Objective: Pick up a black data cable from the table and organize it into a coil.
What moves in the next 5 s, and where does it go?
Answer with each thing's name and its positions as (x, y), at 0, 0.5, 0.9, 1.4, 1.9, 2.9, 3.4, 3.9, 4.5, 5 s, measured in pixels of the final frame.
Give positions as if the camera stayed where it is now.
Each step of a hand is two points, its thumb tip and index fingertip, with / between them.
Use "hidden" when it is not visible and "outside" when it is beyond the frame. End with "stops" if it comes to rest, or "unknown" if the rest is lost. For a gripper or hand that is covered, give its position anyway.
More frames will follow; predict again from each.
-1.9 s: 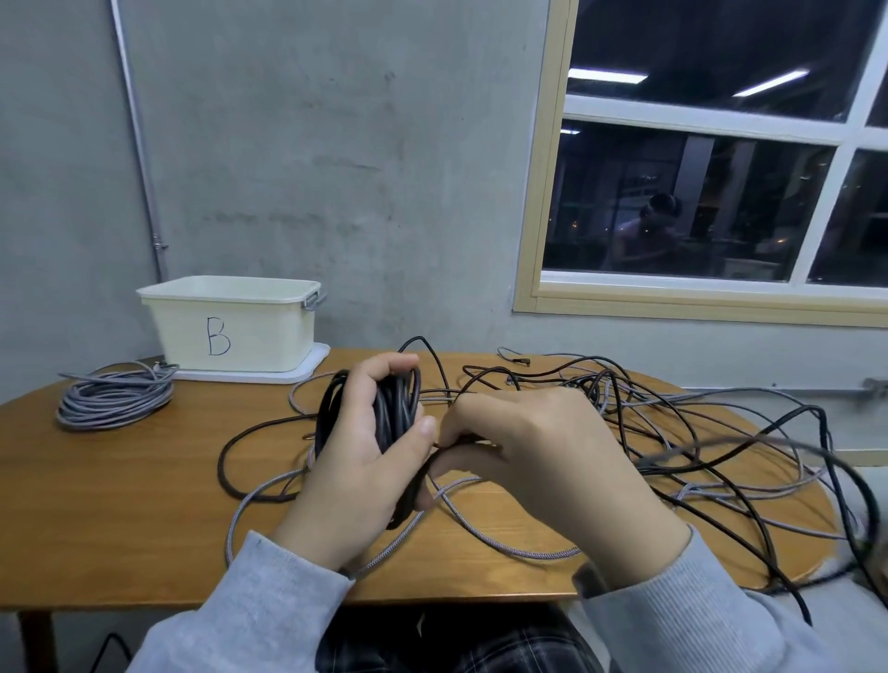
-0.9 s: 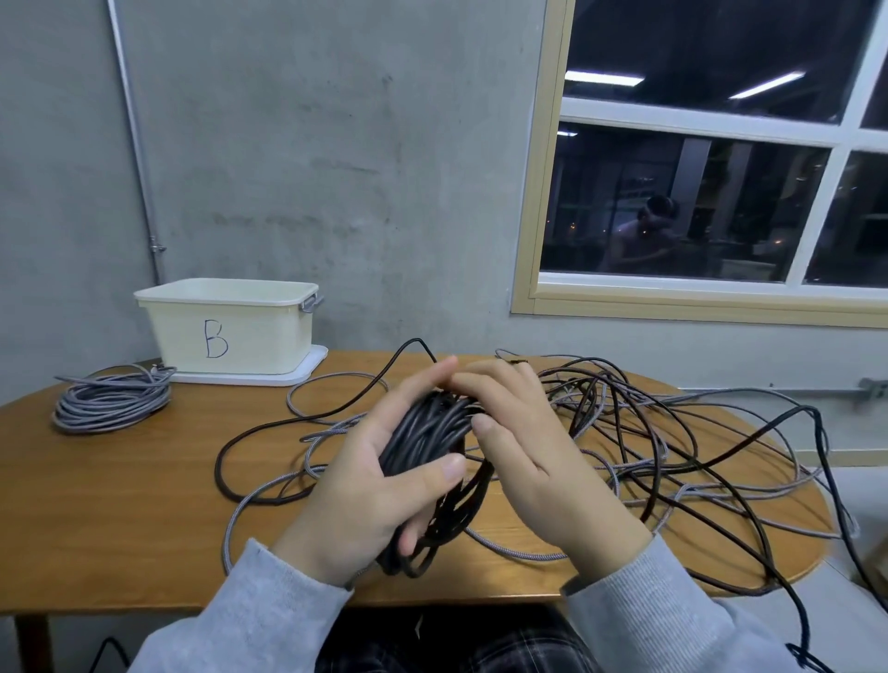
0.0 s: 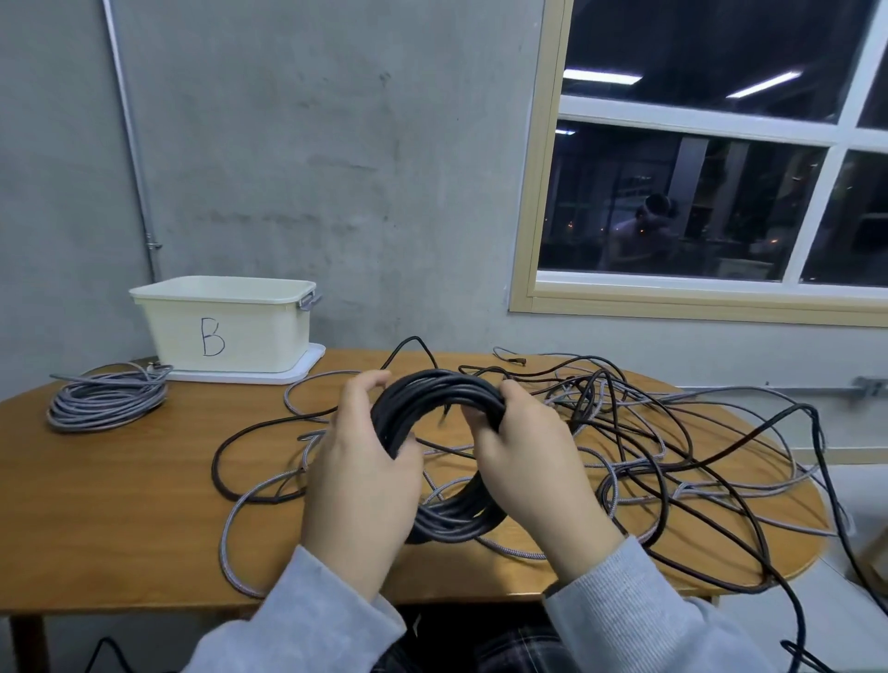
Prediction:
black data cable: (438, 451) (447, 467) (461, 479) (452, 477) (389, 438) (406, 425) (364, 405) (327, 383) (412, 431) (429, 444)
left hand: (411, 425)/(396, 369) (407, 441)/(407, 375) (452, 463)/(444, 381) (456, 456)/(450, 353) (351, 379)/(351, 368) (420, 397)/(382, 337) (402, 379)/(375, 369) (392, 398)/(403, 389) (419, 421)/(437, 379) (452, 436)/(452, 364)
right hand: (464, 399)/(482, 413) (472, 421)/(478, 415) (468, 420)/(478, 441) (456, 413)/(461, 431) (514, 419)/(476, 386) (465, 458)/(452, 459) (461, 458)/(439, 421) (449, 465)/(411, 429) (445, 425)/(434, 416) (469, 392)/(448, 340)

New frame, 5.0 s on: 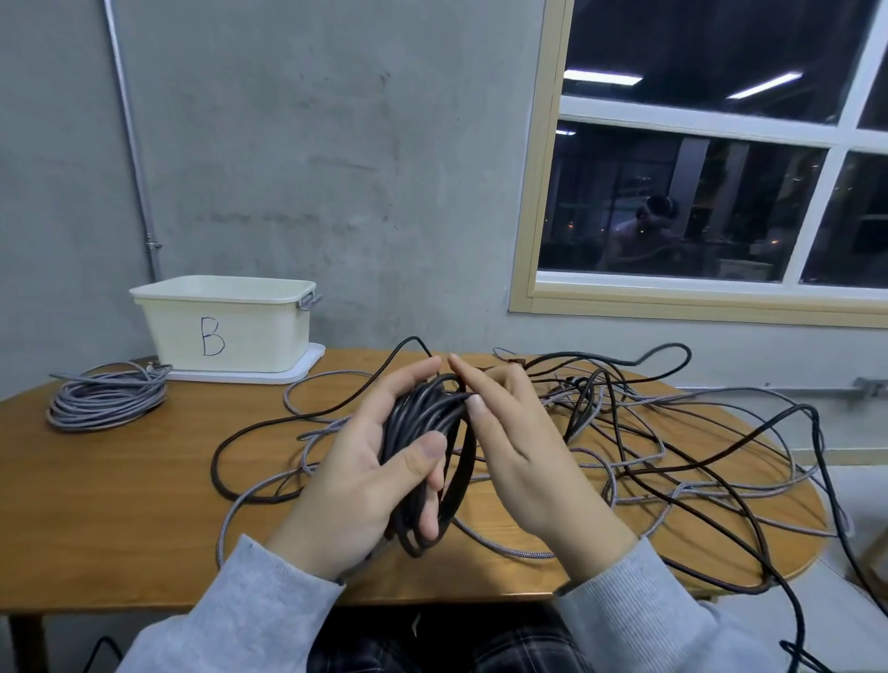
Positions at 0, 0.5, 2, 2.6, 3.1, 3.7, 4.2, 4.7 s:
black data cable: (427, 444) (443, 471) (329, 419) (356, 400) (343, 404) (401, 421) (383, 422) (387, 429)
left hand: (451, 436)/(451, 364) (438, 445)/(459, 376) (292, 358)/(264, 347) (410, 404)/(402, 358) (410, 427)/(415, 369) (442, 452)/(446, 365) (364, 380)/(379, 339) (357, 388)/(382, 312)
right hand: (468, 392)/(447, 340) (463, 443)/(468, 369) (470, 456)/(447, 438) (406, 543)/(443, 504) (414, 483)/(407, 478) (418, 441)/(446, 435) (504, 369)/(490, 377) (495, 364)/(477, 347)

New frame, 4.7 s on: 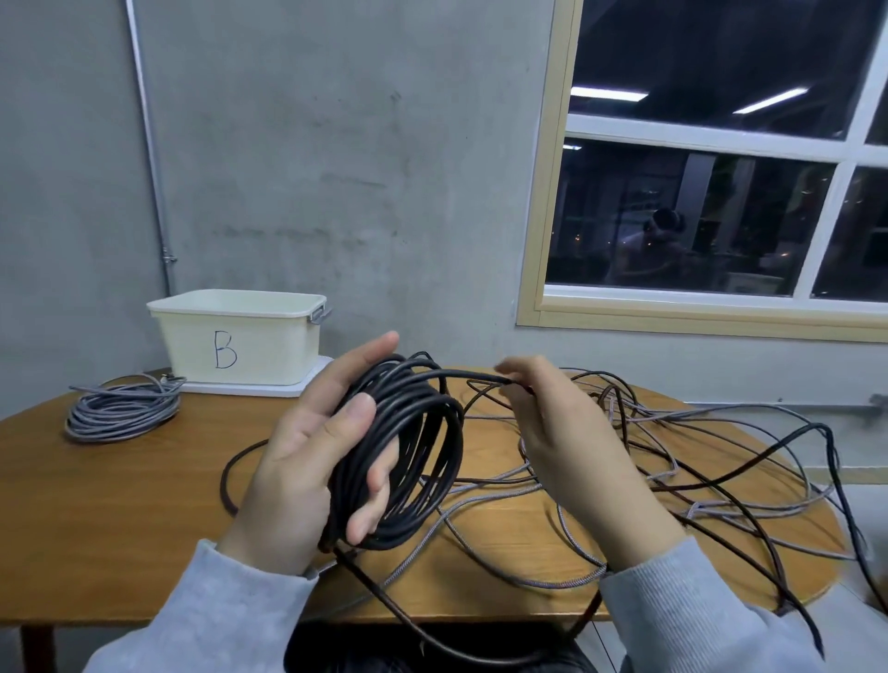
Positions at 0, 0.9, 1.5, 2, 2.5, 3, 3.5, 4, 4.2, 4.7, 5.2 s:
black data cable: (400, 447) (441, 495) (469, 513) (450, 495) (366, 428) (334, 419) (327, 415) (350, 405) (393, 435) (396, 433) (404, 440)
left hand: (375, 409)/(397, 333) (470, 503)/(490, 380) (475, 527)/(476, 377) (455, 469)/(466, 388) (326, 383)/(316, 336) (306, 371)/(270, 348) (369, 380)/(300, 350) (420, 421)/(389, 373) (444, 424)/(427, 393) (432, 433)/(415, 385) (437, 446)/(431, 397)
right hand: (505, 382)/(488, 364) (466, 407)/(421, 390) (489, 410)/(502, 467) (487, 400)/(455, 394) (514, 406)/(508, 380) (475, 456)/(429, 415) (446, 477)/(405, 437) (417, 483)/(387, 445) (411, 482)/(430, 446) (474, 402)/(497, 409) (513, 357)/(519, 323)

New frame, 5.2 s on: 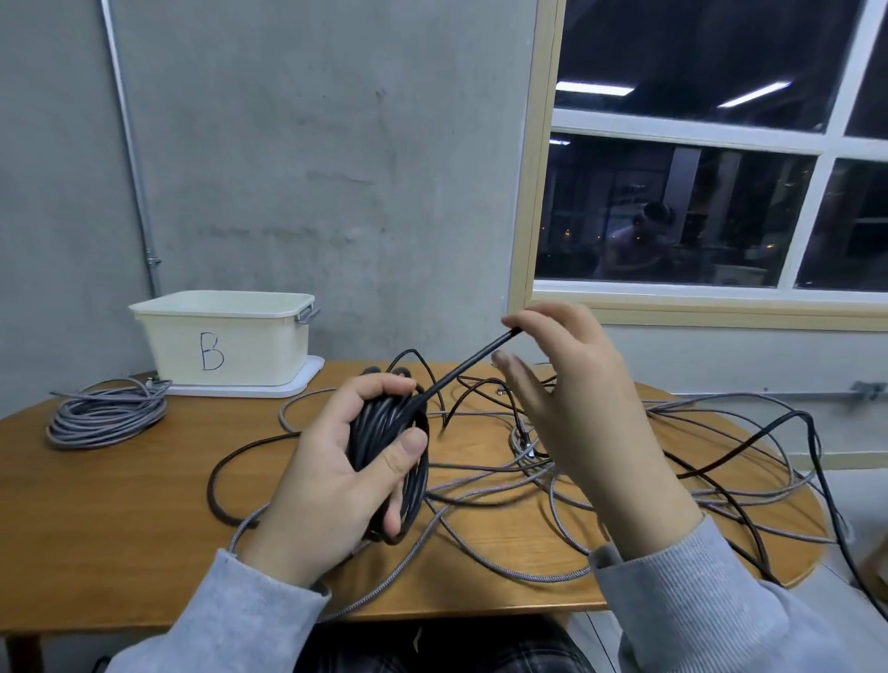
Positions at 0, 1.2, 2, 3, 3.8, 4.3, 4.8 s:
black data cable: (388, 437) (421, 465) (327, 420) (314, 415) (418, 444) (423, 469) (370, 427)
left hand: (421, 443)/(414, 394) (383, 410)/(410, 356) (349, 372)/(284, 346) (401, 474)/(407, 377) (443, 458)/(435, 367) (411, 436)/(416, 339) (352, 392)/(319, 336)
right hand: (497, 352)/(503, 318) (458, 421)/(431, 402) (434, 472)/(416, 467) (415, 423)/(417, 419) (488, 391)/(447, 354) (485, 392)/(448, 361) (474, 416)/(446, 374)

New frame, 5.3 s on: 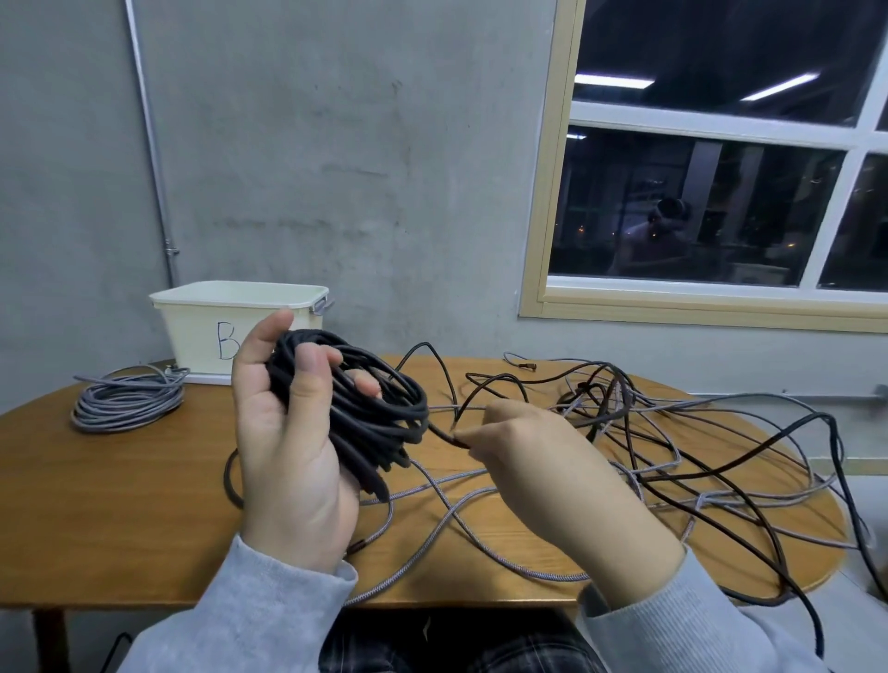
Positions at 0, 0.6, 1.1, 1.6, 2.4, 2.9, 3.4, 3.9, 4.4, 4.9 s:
black data cable: (354, 405) (319, 412) (296, 398) (387, 413) (440, 470) (427, 462) (433, 467) (441, 526) (416, 452) (405, 438)
left hand: (319, 338)/(297, 315) (337, 358)/(296, 329) (399, 394)/(388, 347) (454, 455)/(452, 347) (444, 439)/(460, 341) (398, 400)/(440, 326) (407, 410)/(441, 350) (464, 506)/(466, 409) (406, 410)/(385, 352) (374, 394)/(365, 351)
right hand: (473, 442)/(434, 425) (440, 451)/(417, 428) (438, 434)/(418, 435) (447, 421)/(449, 405) (484, 370)/(449, 360) (454, 428)/(436, 362) (451, 420)/(446, 406) (458, 478)/(443, 451) (522, 388)/(488, 346) (506, 378)/(484, 373)

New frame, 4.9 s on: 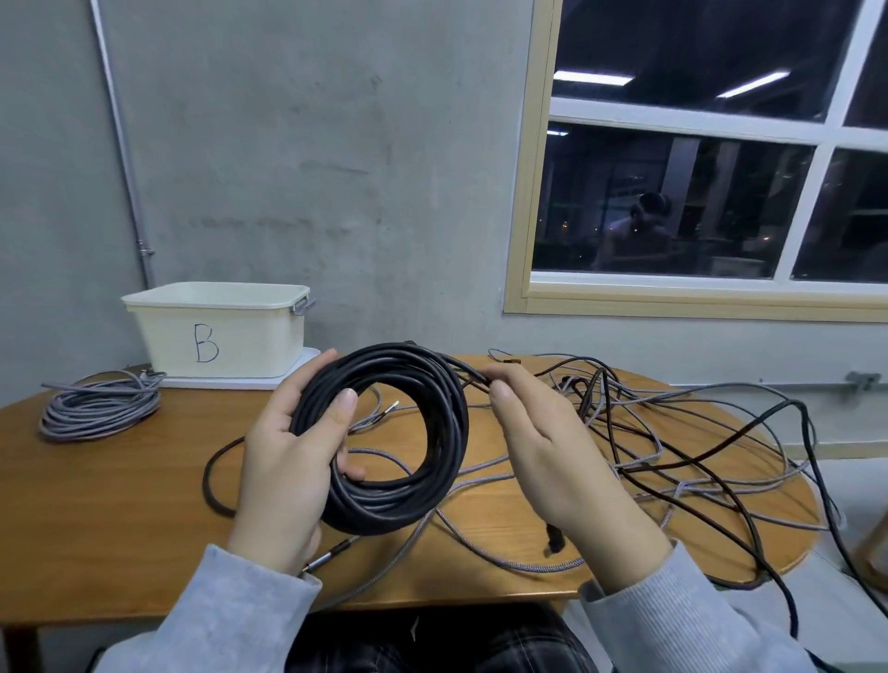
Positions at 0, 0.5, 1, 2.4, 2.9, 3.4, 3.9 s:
black data cable: (384, 437) (409, 456) (444, 514) (467, 549) (468, 553) (466, 555) (464, 561)
left hand: (353, 393)/(342, 350) (400, 433)/(376, 349) (438, 488)/(432, 375) (468, 479)/(468, 445) (461, 478)/(463, 490) (456, 480)/(459, 493) (452, 491)/(439, 437)
right hand: (485, 374)/(463, 370) (439, 426)/(438, 409) (452, 457)/(456, 453) (492, 434)/(487, 446) (488, 443)/(495, 429) (487, 483)/(475, 475) (470, 535)/(440, 526)

